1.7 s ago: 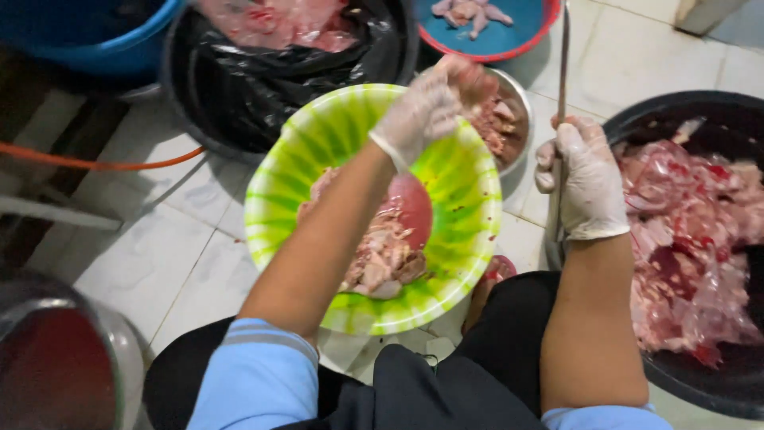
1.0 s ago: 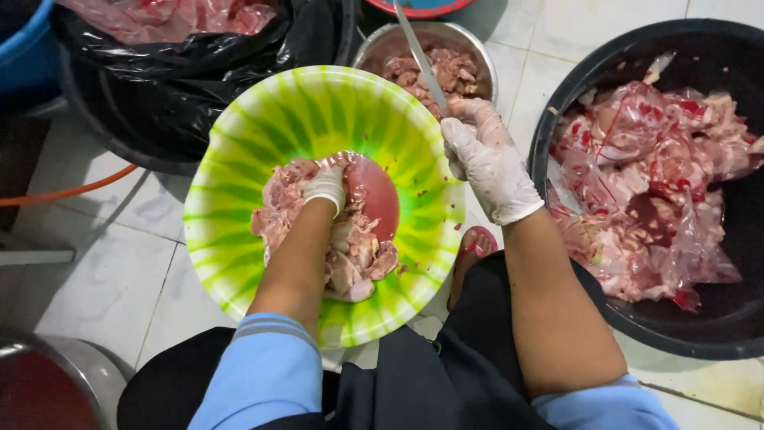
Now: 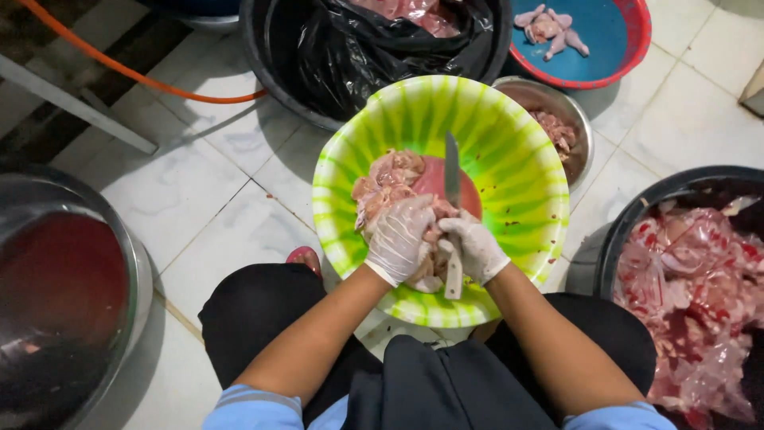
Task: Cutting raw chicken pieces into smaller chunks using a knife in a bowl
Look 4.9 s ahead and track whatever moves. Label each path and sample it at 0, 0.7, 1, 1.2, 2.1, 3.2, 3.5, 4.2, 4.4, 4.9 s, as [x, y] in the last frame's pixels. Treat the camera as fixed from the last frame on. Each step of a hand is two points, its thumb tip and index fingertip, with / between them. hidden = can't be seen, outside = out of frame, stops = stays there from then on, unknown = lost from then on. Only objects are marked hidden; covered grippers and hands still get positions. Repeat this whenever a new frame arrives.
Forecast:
kitchen knife: [452, 215] [463, 185] [494, 162] [625, 105] [424, 210] [463, 223] [429, 221] [431, 223] [432, 221] [430, 214]
raw chicken piece: [434, 217] [413, 204] [415, 203] [389, 183] [390, 203] [433, 208] [422, 206] [422, 207] [426, 206] [425, 201]
strip of chicken skin: hidden [448, 184] [472, 175] [595, 121] hidden hidden hidden hidden hidden hidden
left hand: [433, 236]/[428, 218] [417, 214]/[420, 197] [419, 226]/[422, 191] [401, 195]/[401, 174] [372, 177]/[368, 159] [443, 232]/[443, 230] [430, 229]/[432, 230] [424, 233]/[421, 238] [426, 235]/[420, 240] [437, 215]/[442, 212]
right hand: [436, 225]/[438, 217] [456, 195]/[455, 195] [457, 188]/[465, 174] [577, 122]/[590, 112] [413, 230]/[415, 217] [460, 219]/[450, 220] [435, 234]/[440, 197] [439, 238]/[440, 200] [435, 231]/[440, 194] [434, 220]/[433, 197]

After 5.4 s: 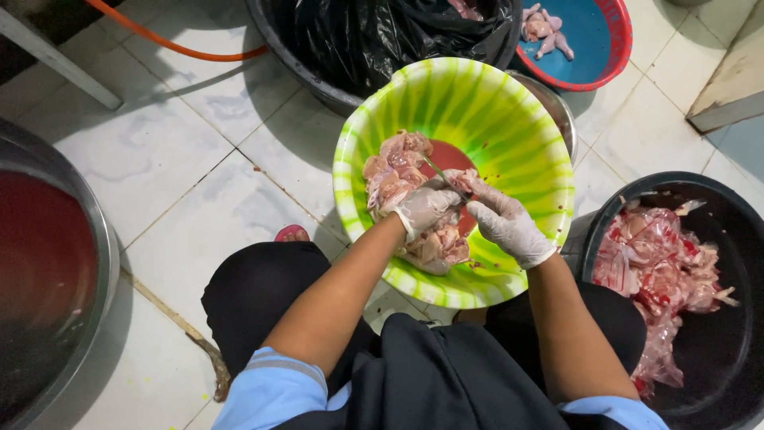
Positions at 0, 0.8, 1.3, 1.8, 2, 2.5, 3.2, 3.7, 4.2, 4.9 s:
kitchen knife: [463, 197] [467, 187] [511, 178] [466, 194] [469, 199] [496, 188] [485, 204] [509, 191] [495, 238] [704, 175]
raw chicken piece: [458, 182] [454, 179] [438, 155] [459, 180] [460, 184] [451, 169] [461, 186] [473, 200] [457, 184] hidden
left hand: [457, 198]/[463, 188] [458, 173]/[458, 172] [444, 165]/[448, 147] [462, 189]/[466, 175] [459, 194]/[464, 191] [448, 181]/[459, 167] [454, 188]/[458, 165] [467, 208]/[463, 190] [436, 203]/[434, 186] [590, 137]/[581, 141]
right hand: [464, 206]/[463, 179] [467, 186]/[468, 174] [522, 158]/[505, 156] [475, 209]/[476, 170] [470, 207]/[469, 166] [489, 181]/[486, 165] [461, 202]/[467, 183] [500, 188]/[488, 180] [481, 204]/[476, 172] [721, 164]/[706, 158]

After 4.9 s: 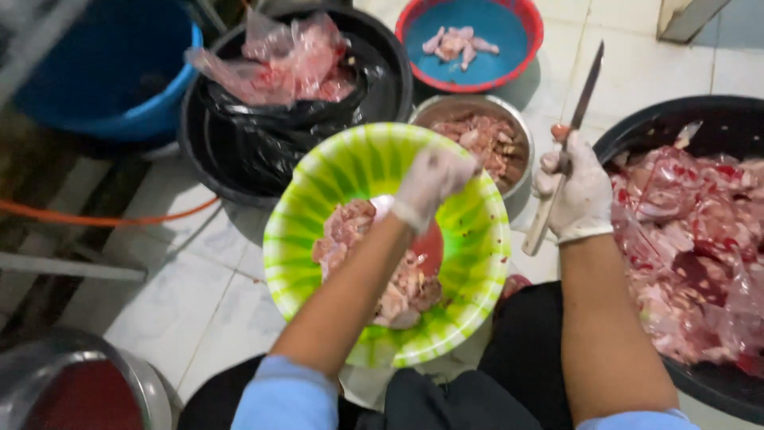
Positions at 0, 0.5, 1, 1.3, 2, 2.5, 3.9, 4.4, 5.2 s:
kitchen knife: [565, 149] [520, 164] [478, 177] [467, 179] [403, 280] [403, 232] [378, 248] [417, 216] [406, 252]
raw chicken piece with skin: hidden hidden hidden [352, 225] [370, 255] [358, 253] [379, 251] [390, 263] [381, 247]
left hand: [454, 158]/[452, 163] [371, 229]/[355, 217] [368, 247]/[351, 226] [351, 231]/[342, 220] [377, 271]/[375, 255] [350, 271]/[359, 233] [388, 265]/[382, 263] [392, 266]/[402, 252] [391, 270]/[379, 233]
right hand: [570, 134]/[559, 132] [519, 149]/[511, 148] [476, 158]/[472, 152] [460, 162]/[455, 157] [371, 268]/[368, 244] [398, 206]/[399, 238] [371, 251]/[381, 248] [407, 188]/[406, 205] [386, 251]/[393, 252]

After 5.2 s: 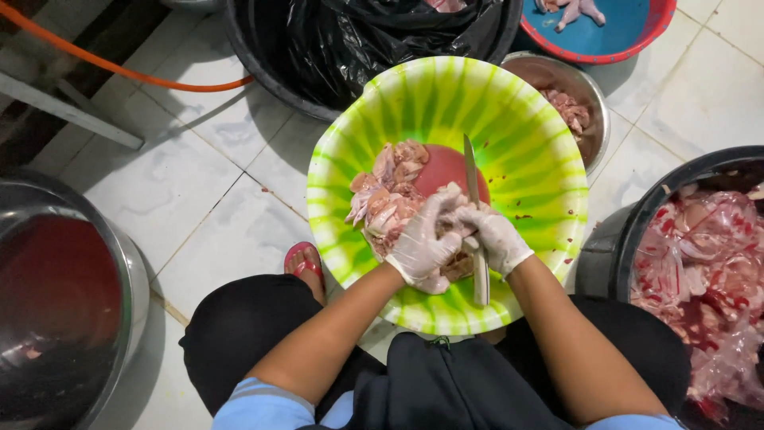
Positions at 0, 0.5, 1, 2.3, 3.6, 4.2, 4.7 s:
kitchen knife: [476, 220] [479, 214] [497, 208] [446, 239] [466, 229] [447, 227] [447, 216]
raw chicken piece with skin: [451, 205] [443, 208] [445, 217] [438, 219] [424, 207] [439, 221] [443, 205]
left hand: [456, 235]/[455, 191] [455, 225]/[459, 223] [461, 231]/[453, 218] [446, 249]/[447, 227] [436, 226]/[427, 185] [440, 230]/[439, 232] [450, 222]/[441, 220]
right hand: [454, 212]/[462, 215] [450, 218]/[452, 213] [471, 217]/[474, 212] [442, 249]/[449, 196] [474, 204]/[468, 244] [443, 235]/[439, 205] [435, 204]/[439, 197]

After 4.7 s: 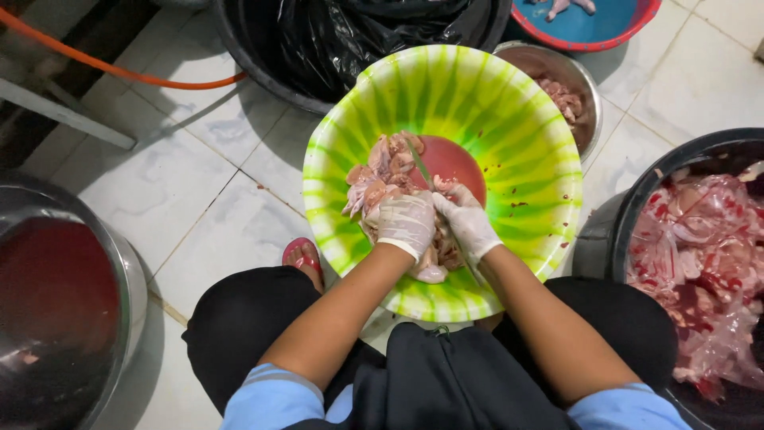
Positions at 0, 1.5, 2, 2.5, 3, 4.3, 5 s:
kitchen knife: [442, 205] [494, 190] [589, 254] [684, 208] [705, 237] [545, 175] [494, 188]
raw chicken piece with skin: [437, 193] [379, 204] [391, 226] [456, 216] [569, 107] [569, 107] hidden
pale raw chicken piece: hidden hidden hidden hidden hidden [395, 160] [424, 198]
left hand: [445, 211]/[436, 211] [397, 215]/[390, 216] [406, 197]/[412, 198] [497, 197]/[502, 199] [510, 92]/[524, 80] [379, 162]/[378, 151] [419, 217]/[412, 176]
right hand: [429, 194]/[433, 187] [489, 158]/[495, 165] [553, 207]/[547, 180] [688, 195]/[684, 171] outside/[744, 172] [540, 150]/[533, 152] [469, 191]/[466, 185]

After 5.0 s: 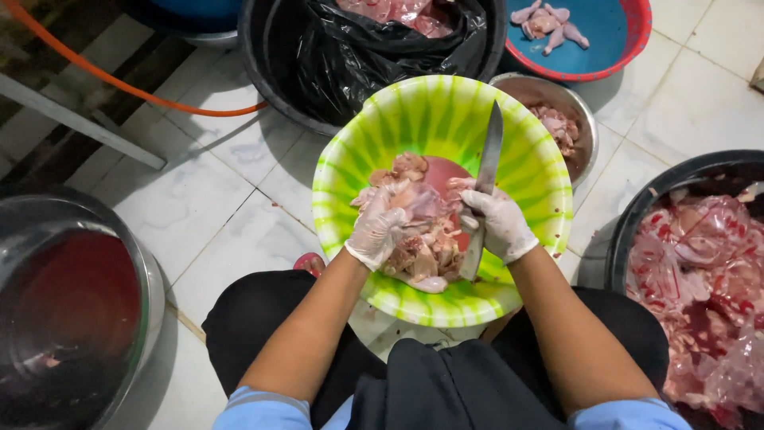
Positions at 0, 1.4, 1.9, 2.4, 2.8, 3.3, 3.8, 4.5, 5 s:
kitchen knife: [483, 191] [623, 143] [467, 211] [473, 223] [463, 225] [478, 251] [474, 223] [447, 223] [450, 235]
pink raw chicken piece: hidden [445, 180] [430, 198] [442, 216] [420, 218] [432, 210] [438, 215] [433, 225] [430, 206]
left hand: [415, 217]/[409, 181] [444, 196]/[448, 180] [426, 216]/[428, 177] [430, 209]/[437, 218] [421, 219]/[418, 208] [436, 218]/[435, 218] [436, 220]/[432, 230] [432, 226]/[432, 229] [439, 208]/[432, 195]
right hand: [461, 194]/[459, 189] [605, 124]/[597, 123] [444, 206]/[447, 198] [440, 223]/[459, 210] [448, 204]/[448, 196] [454, 232]/[451, 187] [473, 208]/[457, 202] [440, 228]/[439, 199] [445, 221]/[440, 201]

